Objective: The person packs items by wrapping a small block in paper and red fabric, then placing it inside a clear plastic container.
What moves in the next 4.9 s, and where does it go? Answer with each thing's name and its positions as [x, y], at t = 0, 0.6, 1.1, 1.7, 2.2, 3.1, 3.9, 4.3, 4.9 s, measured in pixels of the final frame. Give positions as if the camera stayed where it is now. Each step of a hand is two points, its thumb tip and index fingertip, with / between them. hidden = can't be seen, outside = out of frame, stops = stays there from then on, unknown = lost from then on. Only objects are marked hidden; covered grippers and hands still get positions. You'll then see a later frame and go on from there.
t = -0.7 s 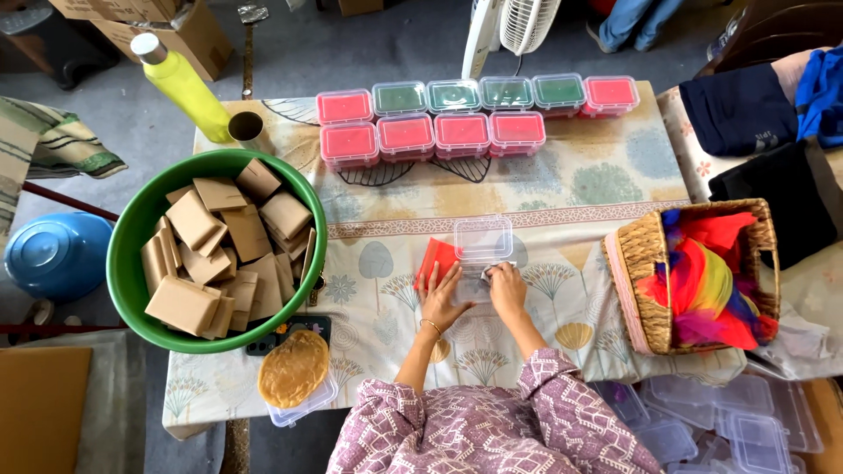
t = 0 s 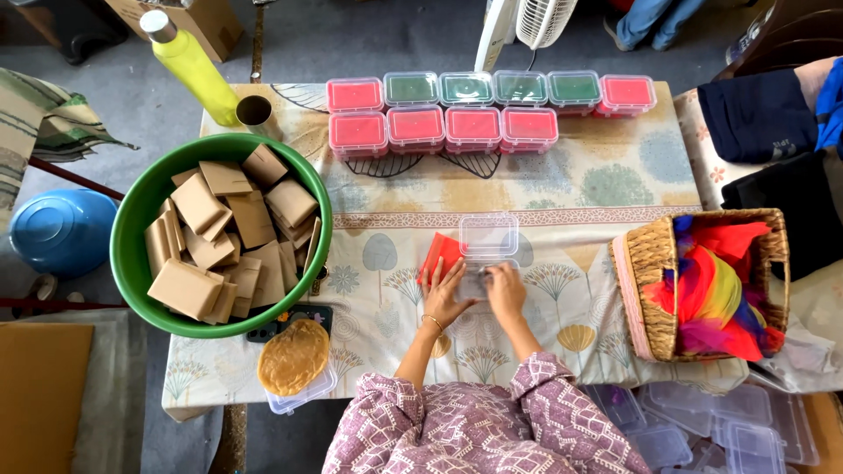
small silvery-grey item: [485, 274] [470, 272] [473, 277] [496, 271] [487, 280] [469, 268] [469, 273] [483, 271] [465, 280]
right hand: [488, 278]/[488, 270] [467, 279]/[466, 270] [481, 286]/[474, 280] [500, 281]/[500, 272] [488, 281]/[494, 275] [468, 286]/[466, 268] [475, 290]/[469, 284] [482, 287]/[480, 268] [465, 287]/[467, 275]

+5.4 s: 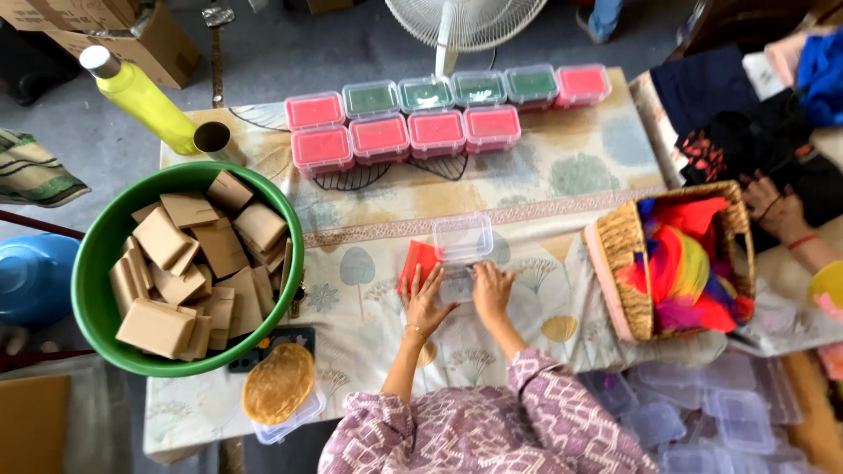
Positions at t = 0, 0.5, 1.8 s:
small silvery-grey item: [470, 271] [453, 282] [463, 284]
right hand: [479, 276]/[474, 266] [465, 289]/[456, 277] [466, 286]/[463, 277]

